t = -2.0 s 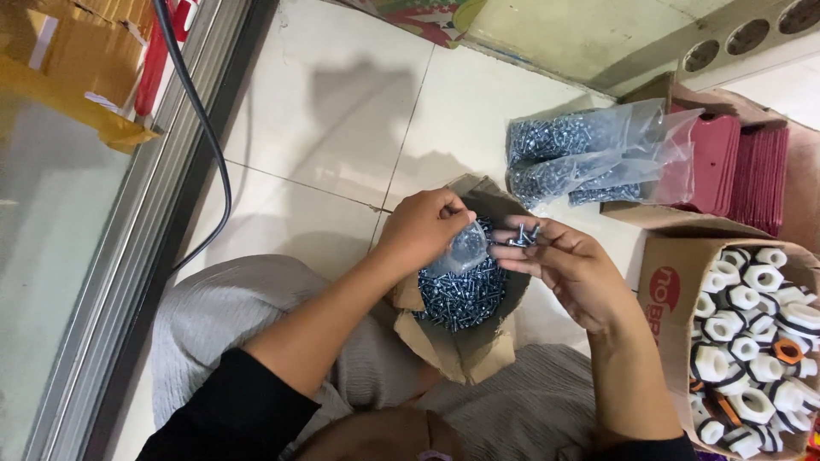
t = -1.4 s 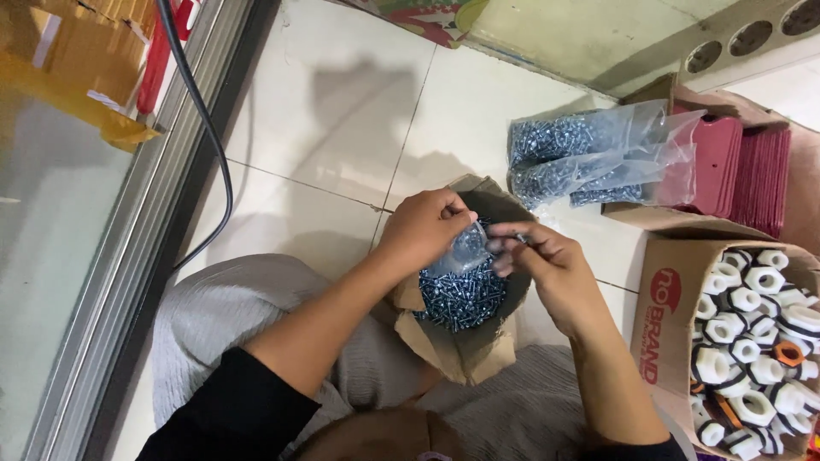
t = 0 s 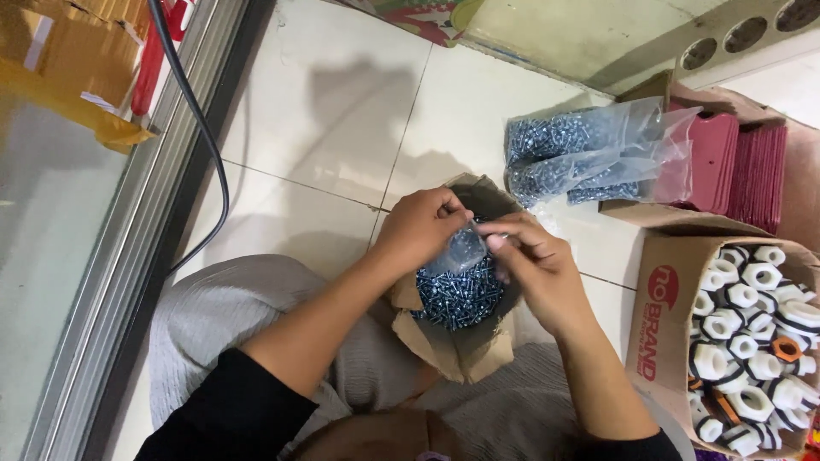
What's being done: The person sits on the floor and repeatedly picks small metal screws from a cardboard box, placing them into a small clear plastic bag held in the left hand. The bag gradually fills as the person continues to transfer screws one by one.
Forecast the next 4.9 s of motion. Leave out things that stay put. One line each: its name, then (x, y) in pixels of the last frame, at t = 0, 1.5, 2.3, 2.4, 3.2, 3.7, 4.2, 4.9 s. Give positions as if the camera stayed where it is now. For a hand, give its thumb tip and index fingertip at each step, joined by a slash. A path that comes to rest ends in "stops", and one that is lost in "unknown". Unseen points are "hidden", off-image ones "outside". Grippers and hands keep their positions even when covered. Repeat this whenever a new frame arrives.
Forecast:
handful of metal screws: hidden hidden hidden hidden (466, 299) (503, 277) (491, 238) (497, 238)
right hand: (493, 241)/(483, 233) (476, 265)/(489, 227) (460, 306)/(463, 306) (458, 305)/(462, 311) (463, 318)/(457, 301) (504, 281)/(490, 277) (482, 241)/(472, 235) (485, 232)/(474, 217)

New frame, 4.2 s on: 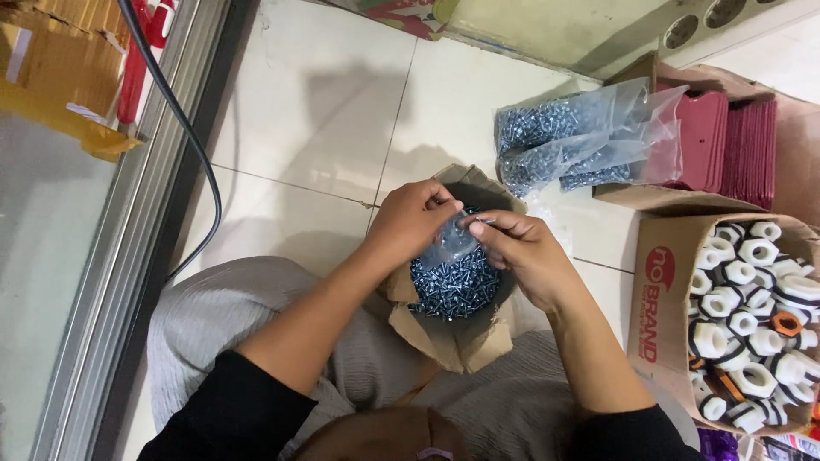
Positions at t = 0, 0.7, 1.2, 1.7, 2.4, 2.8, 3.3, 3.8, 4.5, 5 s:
handful of metal screws: hidden hidden hidden hidden hidden (490, 292) (505, 246) (476, 217) (485, 217) hidden
right hand: (473, 229)/(462, 224) (474, 220)/(463, 206) (486, 219)/(470, 195) (487, 272)/(471, 261) (457, 299)/(457, 307) (489, 293)/(475, 282) (504, 236)/(492, 229) (472, 221)/(471, 210) (485, 218)/(475, 211) (473, 281)/(465, 272)

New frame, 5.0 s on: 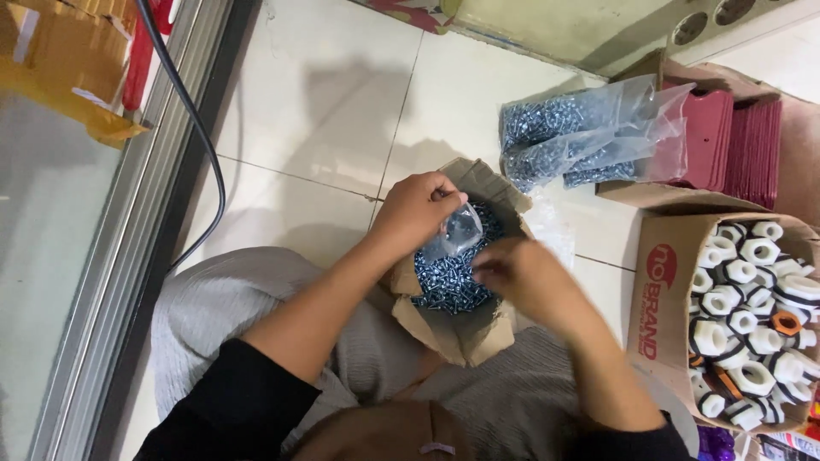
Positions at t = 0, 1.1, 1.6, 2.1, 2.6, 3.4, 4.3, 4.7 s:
handful of metal screws: hidden hidden (482, 279) (485, 213) hidden hidden hidden hidden
handful of metal screws: hidden hidden hidden hidden hidden hidden (438, 292) (471, 286)
right hand: (477, 274)/(469, 265) (470, 281)/(470, 293) (491, 290)/(476, 275) (480, 230)/(490, 211) (459, 302)/(460, 293) (452, 293)/(451, 290) (443, 321)/(440, 302) (471, 297)/(453, 285)

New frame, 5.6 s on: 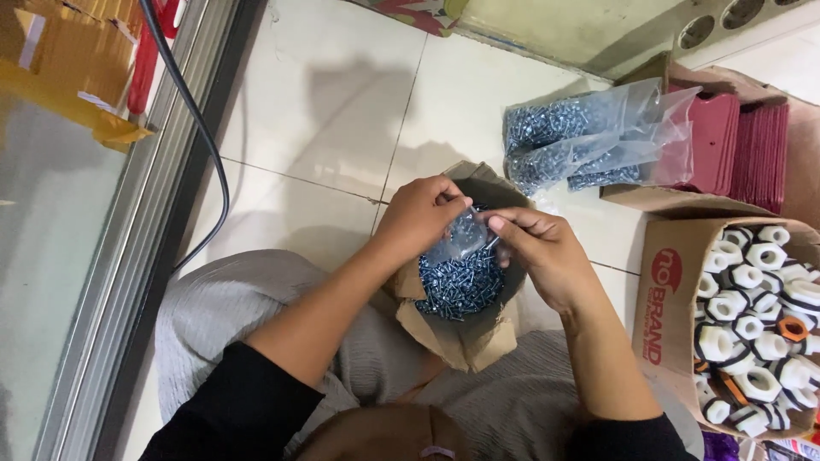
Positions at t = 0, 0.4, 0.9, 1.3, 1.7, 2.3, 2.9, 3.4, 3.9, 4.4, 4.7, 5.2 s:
handful of metal screws: (491, 233) (494, 229) (496, 231) (504, 217) (487, 229) (485, 218) hidden hidden hidden hidden hidden hidden
handful of metal screws: hidden hidden hidden hidden hidden hidden hidden hidden hidden hidden (461, 288) (523, 250)
right hand: (493, 221)/(481, 216) (489, 212)/(481, 207) (494, 222)/(489, 207) (510, 219)/(497, 200) (495, 225)/(478, 205) (489, 220)/(484, 198) (484, 237)/(464, 203) (439, 293)/(430, 291) (428, 290)/(427, 294) (448, 306)/(447, 317) (463, 308)/(458, 297) (524, 251)/(506, 242)

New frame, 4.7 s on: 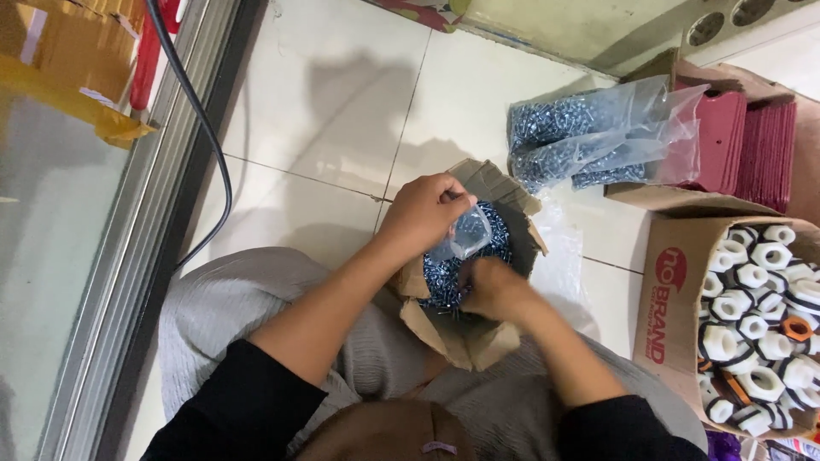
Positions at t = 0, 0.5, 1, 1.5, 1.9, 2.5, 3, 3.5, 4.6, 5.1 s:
handful of metal screws: (465, 287) (529, 249) (512, 230) (530, 221) (500, 220) (518, 221) (531, 216) (488, 221) hidden hidden
right hand: (467, 307)/(461, 296) (530, 250)/(511, 241) (511, 222)/(491, 205) (532, 224)/(515, 213) (509, 211)/(495, 209) (492, 218)/(489, 208) (541, 224)/(521, 188) (492, 228)/(477, 203) (453, 307)/(465, 283) (458, 301)/(459, 301)

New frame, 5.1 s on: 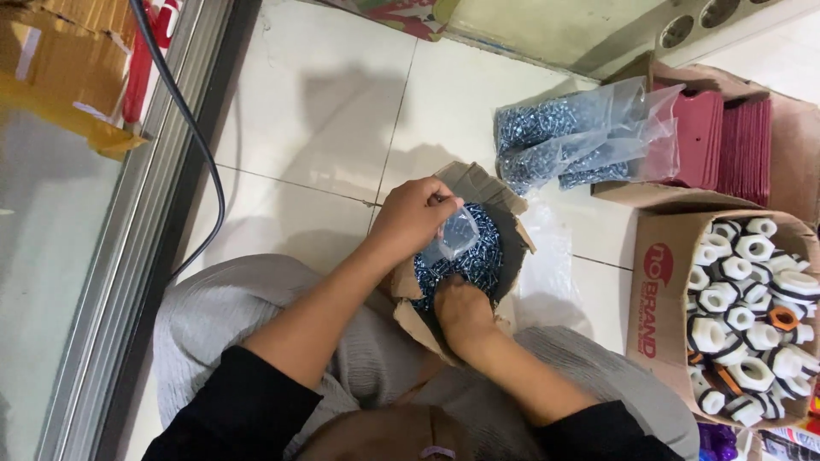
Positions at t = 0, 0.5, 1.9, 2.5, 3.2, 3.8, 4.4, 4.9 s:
right hand: (451, 302)/(453, 302) (455, 300)/(453, 298) (487, 226)/(484, 213) (478, 226)/(475, 218) (470, 227)/(471, 214) (490, 235)/(472, 214) (458, 320)/(456, 308) (451, 308)/(446, 299)

